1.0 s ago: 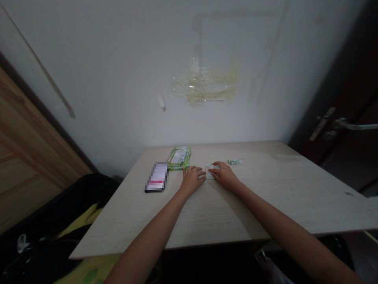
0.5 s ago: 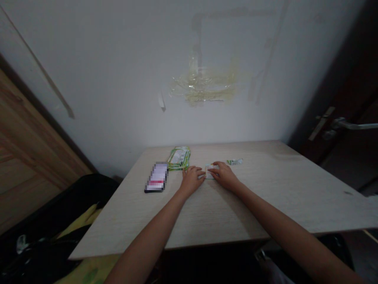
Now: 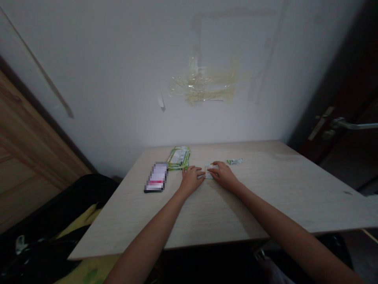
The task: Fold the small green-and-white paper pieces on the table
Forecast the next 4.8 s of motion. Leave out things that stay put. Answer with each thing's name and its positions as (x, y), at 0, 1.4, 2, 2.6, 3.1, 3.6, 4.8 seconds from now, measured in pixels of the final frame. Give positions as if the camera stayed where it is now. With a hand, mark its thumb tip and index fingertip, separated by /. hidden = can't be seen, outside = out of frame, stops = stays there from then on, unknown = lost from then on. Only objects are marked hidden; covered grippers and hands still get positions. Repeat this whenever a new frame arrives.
right hand: (211, 173)/(208, 170) (215, 169)/(212, 170) (217, 169)/(216, 169) (218, 170)/(216, 169) (218, 175)/(216, 170) (218, 178)/(216, 170) (218, 169)/(215, 168)

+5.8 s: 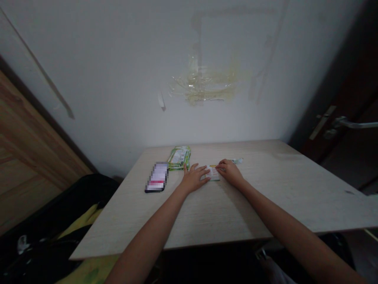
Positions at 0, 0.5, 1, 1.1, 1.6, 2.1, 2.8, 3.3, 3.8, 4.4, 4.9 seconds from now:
right hand: (217, 169)/(216, 168) (217, 170)/(216, 169) (219, 175)/(216, 169) (219, 176)/(216, 169) (220, 180)/(216, 169) (219, 175)/(217, 174) (217, 170)/(215, 169) (215, 168)/(213, 166) (216, 169)/(213, 167) (215, 170)/(214, 167) (216, 175)/(214, 168)

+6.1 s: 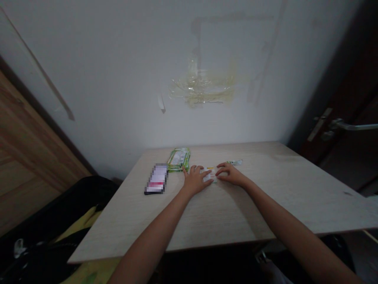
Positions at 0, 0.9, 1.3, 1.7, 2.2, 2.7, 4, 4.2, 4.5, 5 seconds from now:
right hand: (219, 178)/(217, 176) (217, 172)/(215, 172) (216, 169)/(214, 169) (216, 168)/(213, 167) (215, 171)/(214, 169) (216, 174)/(214, 169) (218, 176)/(217, 176) (217, 176)/(217, 176) (217, 173)/(216, 173) (216, 169)/(214, 168)

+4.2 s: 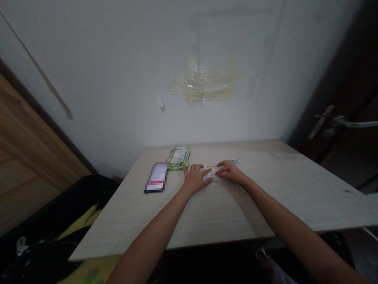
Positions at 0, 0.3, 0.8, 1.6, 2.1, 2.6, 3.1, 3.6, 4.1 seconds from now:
left hand: (213, 179)/(212, 170) (213, 178)/(212, 170) (213, 179)/(212, 170) (210, 177)/(206, 170) (207, 183)/(205, 172) (207, 178)/(205, 174) (208, 176)/(206, 173) (206, 177)/(199, 160) (202, 176)/(203, 169)
right hand: (217, 174)/(217, 174) (217, 171)/(216, 171) (216, 168)/(213, 166) (216, 175)/(212, 171) (215, 181)/(211, 173) (214, 180)/(210, 174) (213, 175)/(212, 177) (218, 171)/(218, 171) (220, 173)/(213, 170)

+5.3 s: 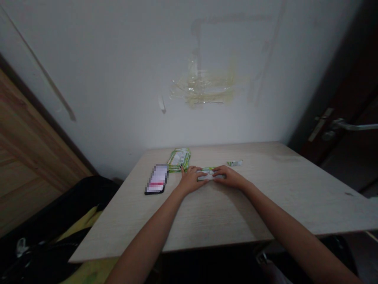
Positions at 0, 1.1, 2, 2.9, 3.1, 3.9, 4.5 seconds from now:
left hand: (208, 181)/(207, 176) (206, 172)/(207, 171) (206, 174)/(208, 171) (208, 178)/(209, 175) stops
right hand: (215, 180)/(212, 177) (215, 171)/(215, 167) (215, 173)/(212, 172) (215, 173)/(213, 172) (216, 172)/(213, 171) (215, 174)/(212, 171) (214, 175)/(210, 172)

